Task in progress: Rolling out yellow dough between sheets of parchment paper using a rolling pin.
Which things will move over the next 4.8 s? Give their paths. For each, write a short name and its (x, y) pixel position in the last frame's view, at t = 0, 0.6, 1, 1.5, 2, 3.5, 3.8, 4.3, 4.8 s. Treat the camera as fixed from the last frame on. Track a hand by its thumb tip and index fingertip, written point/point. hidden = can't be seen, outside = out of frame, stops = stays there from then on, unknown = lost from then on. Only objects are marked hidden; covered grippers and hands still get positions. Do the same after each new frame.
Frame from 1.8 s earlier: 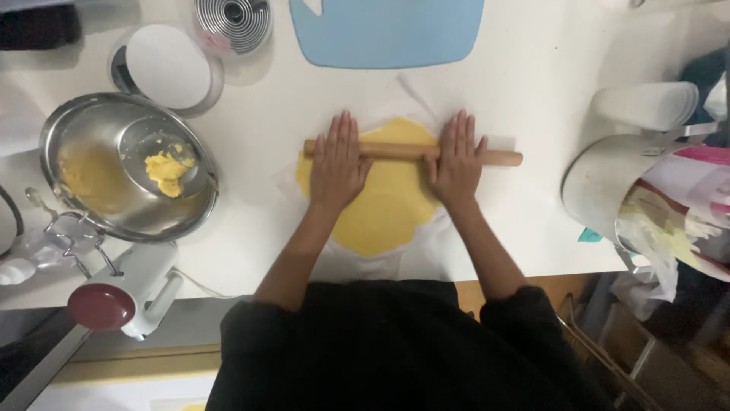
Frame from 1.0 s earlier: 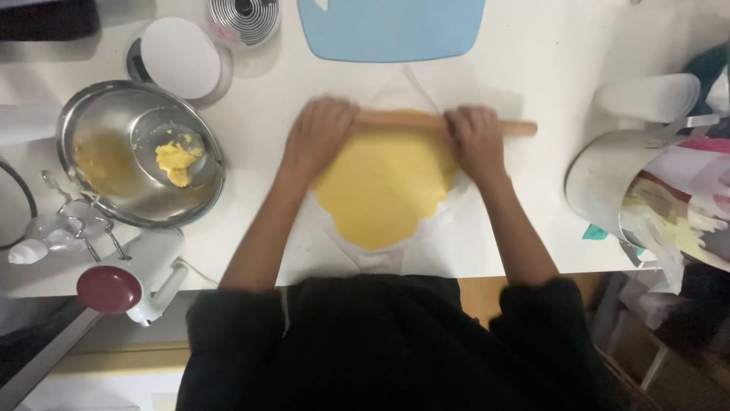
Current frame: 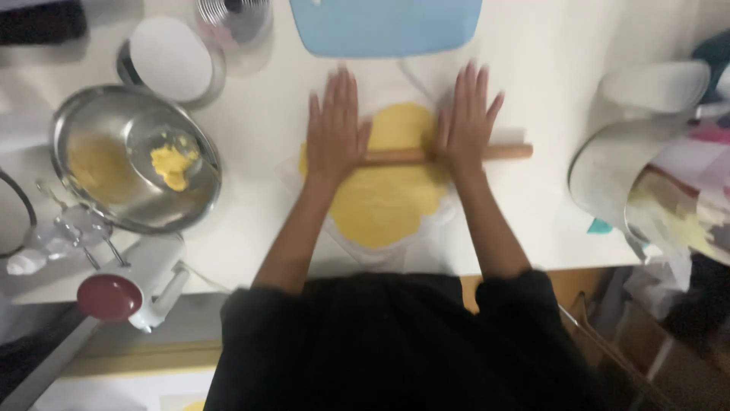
wooden rolling pin: (424, 155) (432, 188) (432, 144) (438, 120) (436, 84) (431, 173) (420, 178) (431, 162) (450, 173)
left hand: (370, 121)/(349, 77) (384, 205)/(364, 170) (382, 103)/(357, 61) (380, 113)/(361, 71) (384, 158)/(376, 128) (384, 226)/(373, 193) (395, 236)/(381, 202) (399, 238)/(384, 202) (399, 241)/(376, 204)
right hand: (448, 101)/(470, 63) (419, 194)/(439, 163) (434, 93)/(459, 55) (438, 103)/(462, 65) (398, 101)/(395, 80) (376, 174)/(371, 162) (359, 172)/(355, 154) (385, 129)/(390, 114) (402, 138)/(408, 121)

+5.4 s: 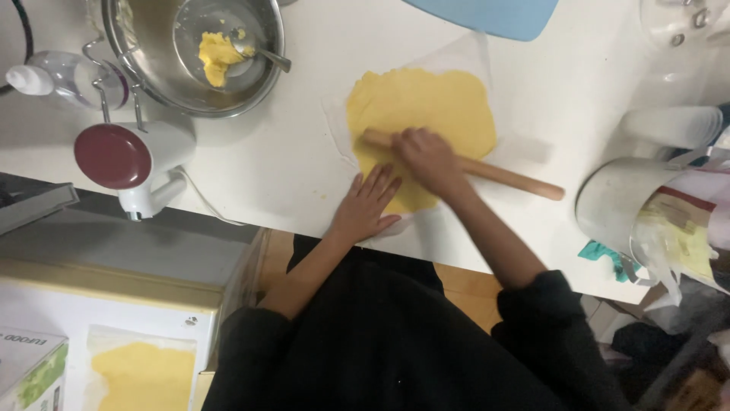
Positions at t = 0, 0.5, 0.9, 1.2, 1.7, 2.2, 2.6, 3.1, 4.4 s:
wooden rolling pin: (463, 164) (533, 162) (546, 152) stops
metal spoon: (263, 54) (263, 54) (263, 54) (263, 54) (252, 55) (311, 68) (420, 66) (389, 122) (396, 107)
translucent parchment cover sheet: (417, 132) (419, 138) (424, 140) (422, 140) (427, 149) (418, 146) (416, 144) (430, 155) (428, 156)
left hand: (401, 219)/(397, 177) (343, 120)/(334, 108) (374, 149)/(375, 144) (375, 158)/(377, 151) (420, 194)/(421, 188) (375, 168)/(367, 144) (352, 129)/(350, 123) (420, 190)/(417, 187) (371, 167)/(363, 158)
right hand: (409, 149)/(405, 136) (529, 113)/(543, 99) (452, 125)/(457, 107) (407, 126)/(409, 117) (233, 78)/(230, 67) (321, 64)/(312, 52) (425, 74)/(423, 69) (410, 116)/(399, 114) (419, 86)/(405, 86)

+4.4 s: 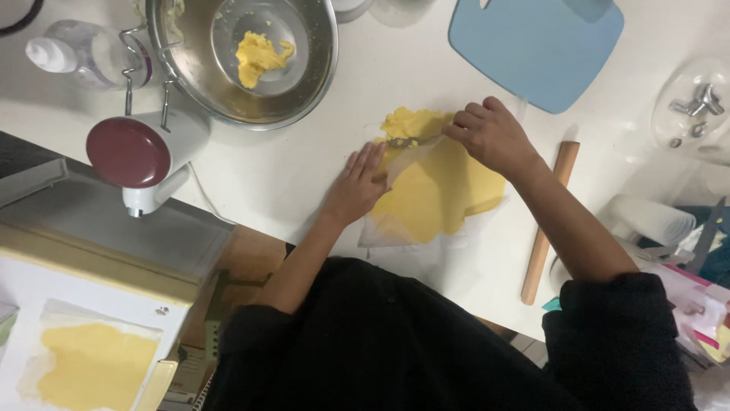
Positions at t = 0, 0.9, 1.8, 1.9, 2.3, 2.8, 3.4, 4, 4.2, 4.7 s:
metal spoon: (424, 138) (474, 107) (441, 120) (451, 124) (413, 146) (432, 131) (452, 129) (293, 66) (304, 78) (304, 78)
translucent parchment cover sheet: (440, 192) (439, 195) (440, 193) (440, 193) (441, 192) (441, 194) (440, 192) (443, 186) (443, 185) (431, 179)
scrap of yellow dough: (408, 121) (408, 116) (407, 111) (406, 113) (393, 123) (410, 108) (436, 103) (251, 54) stops
left hand: (388, 192)/(382, 181) (378, 189)/(398, 171) (381, 189)/(398, 170) (383, 190)/(398, 171) (381, 189)/(399, 170) (381, 189)/(400, 171) (381, 189)/(398, 171) (382, 193)/(380, 174) (375, 188)/(376, 162) (359, 150)/(356, 146)
right hand: (464, 135)/(450, 130) (517, 103)/(499, 101) (481, 129)/(467, 121) (481, 131)/(471, 126) (446, 160)/(433, 146) (450, 153)/(446, 138) (466, 156)/(463, 141) (305, 86)/(311, 80) (320, 127)/(329, 105) (432, 205)/(444, 186)

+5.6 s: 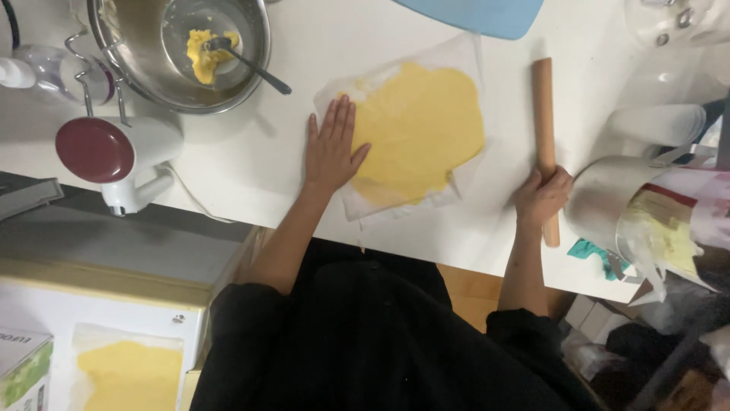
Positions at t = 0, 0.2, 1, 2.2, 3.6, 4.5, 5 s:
wooden rolling pin: (547, 152) (516, 120) (410, 79) (432, 114) (478, 225) (462, 206) (467, 171)
yellow dough sheet on parchment: (411, 135) (411, 135) (411, 135) (411, 135) (425, 186) stops
translucent parchment cover sheet: (407, 131) (407, 131) (407, 131) (407, 131) (422, 181) stops
left hand: (369, 145)/(349, 103) (399, 168)/(384, 126) (362, 95)/(320, 60) (402, 192)/(404, 186) (424, 209)/(438, 165) (409, 209)/(412, 180) (441, 130)/(434, 91)
right hand: (537, 171)/(552, 167) (518, 143)/(529, 126) (386, 54)/(382, 3) (446, 120)/(443, 102) (495, 254)/(507, 241) (463, 219)/(482, 190) (493, 137)/(520, 114)

